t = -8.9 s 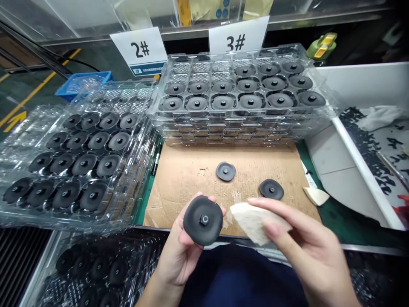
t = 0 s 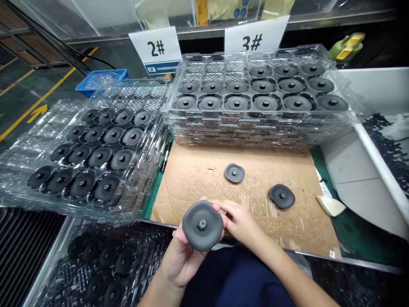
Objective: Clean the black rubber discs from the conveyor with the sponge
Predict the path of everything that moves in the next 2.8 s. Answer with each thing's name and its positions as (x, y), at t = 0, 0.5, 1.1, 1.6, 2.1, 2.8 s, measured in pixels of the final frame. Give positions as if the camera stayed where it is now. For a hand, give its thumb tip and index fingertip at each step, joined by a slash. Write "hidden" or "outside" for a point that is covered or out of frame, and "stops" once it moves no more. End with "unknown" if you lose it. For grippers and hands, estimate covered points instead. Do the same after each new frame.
black rubber disc: (203, 225) (207, 225) (218, 239) (223, 252) (228, 242) (228, 251)
left hand: (182, 231)/(200, 201) (205, 243)/(186, 197) (228, 261)/(192, 197) (237, 287)/(204, 197) (240, 283)/(209, 193) (241, 298)/(217, 197)
right hand: (218, 212)/(207, 204) (233, 206)/(225, 195) (231, 247)/(221, 232) (239, 267)/(235, 255) (246, 252)/(244, 238) (242, 269)/(239, 261)

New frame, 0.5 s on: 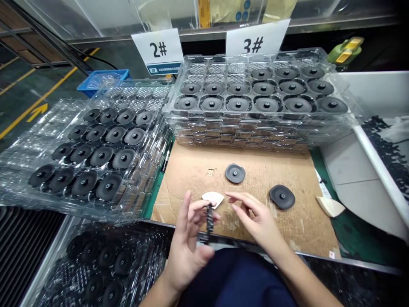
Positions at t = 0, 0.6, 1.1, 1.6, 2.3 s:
black rubber disc: (209, 223) (220, 238) (225, 251) (230, 241) (230, 250)
left hand: (208, 241)/(189, 196) (230, 260)/(195, 196) (239, 286)/(206, 197) (242, 281)/(211, 193) (243, 296)/(218, 197)
right hand: (235, 206)/(226, 195) (234, 246)/(223, 231) (241, 265)/(237, 254) (248, 251)/(246, 237) (244, 268)/(241, 260)

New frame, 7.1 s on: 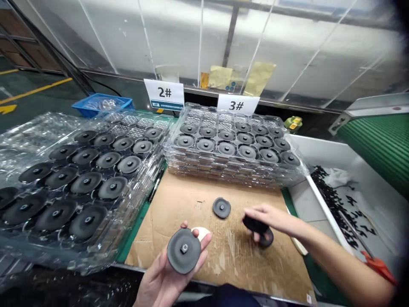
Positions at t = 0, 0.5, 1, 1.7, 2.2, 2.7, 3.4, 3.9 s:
white wedge sponge: (202, 234) (202, 234) (197, 236) (183, 242) (227, 275) (219, 276) (212, 293) (207, 284)
black rubber disc: (184, 250) (175, 257) (177, 248) (202, 243) (212, 265) hidden hidden (222, 286)
black rubber disc: (256, 224) (246, 196) stops
left hand: (166, 243)/(186, 226) (159, 266)/(172, 237) (163, 254)/(170, 226) (199, 270)/(200, 238) (207, 282)/(211, 240) unknown
right hand: (245, 208)/(244, 221) (248, 193)/(250, 188) (196, 264)/(187, 254) (210, 278)/(192, 250) (239, 286)/(220, 268) (238, 303)/(220, 296) (251, 303)/(225, 293) (238, 291)/(215, 278)

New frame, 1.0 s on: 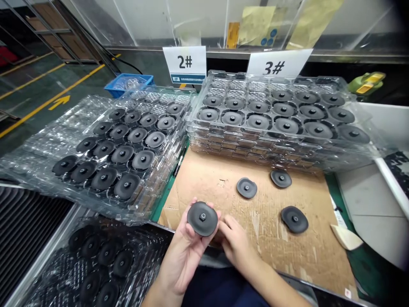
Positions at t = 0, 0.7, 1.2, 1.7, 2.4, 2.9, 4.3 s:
white wedge sponge: (220, 211) (209, 213) (257, 251) (246, 251) (241, 264) (235, 256) (261, 267)
black rubber disc: (203, 218) (229, 218) (242, 240) hidden hidden (251, 260) (246, 254)
left hand: (189, 221)/(195, 198) (227, 242)/(227, 212) (238, 255)/(240, 216) unknown
right hand: (220, 234)/(211, 225) (241, 251)/(221, 222) (276, 267)/(253, 245) (274, 282)/(251, 270) (294, 288)/(261, 271) (278, 273)/(248, 253) (296, 285)/(267, 263)

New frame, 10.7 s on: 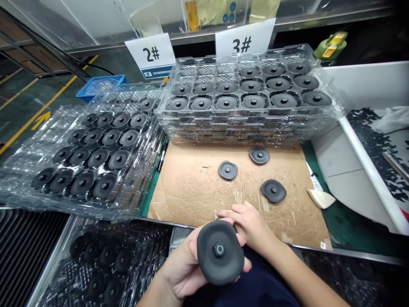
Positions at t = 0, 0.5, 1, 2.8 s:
white wedge sponge: (220, 217) (215, 213) (197, 205) (203, 202)
black rubber disc: (220, 252) (216, 240) (210, 231) (214, 241)
left hand: (221, 246)/(235, 228) (213, 235)/(218, 211) (201, 241)/(210, 205) (215, 236)/(223, 218)
right hand: (234, 216)/(220, 214) (220, 238)/(196, 233) (224, 215)/(200, 211) (226, 213)/(204, 210)

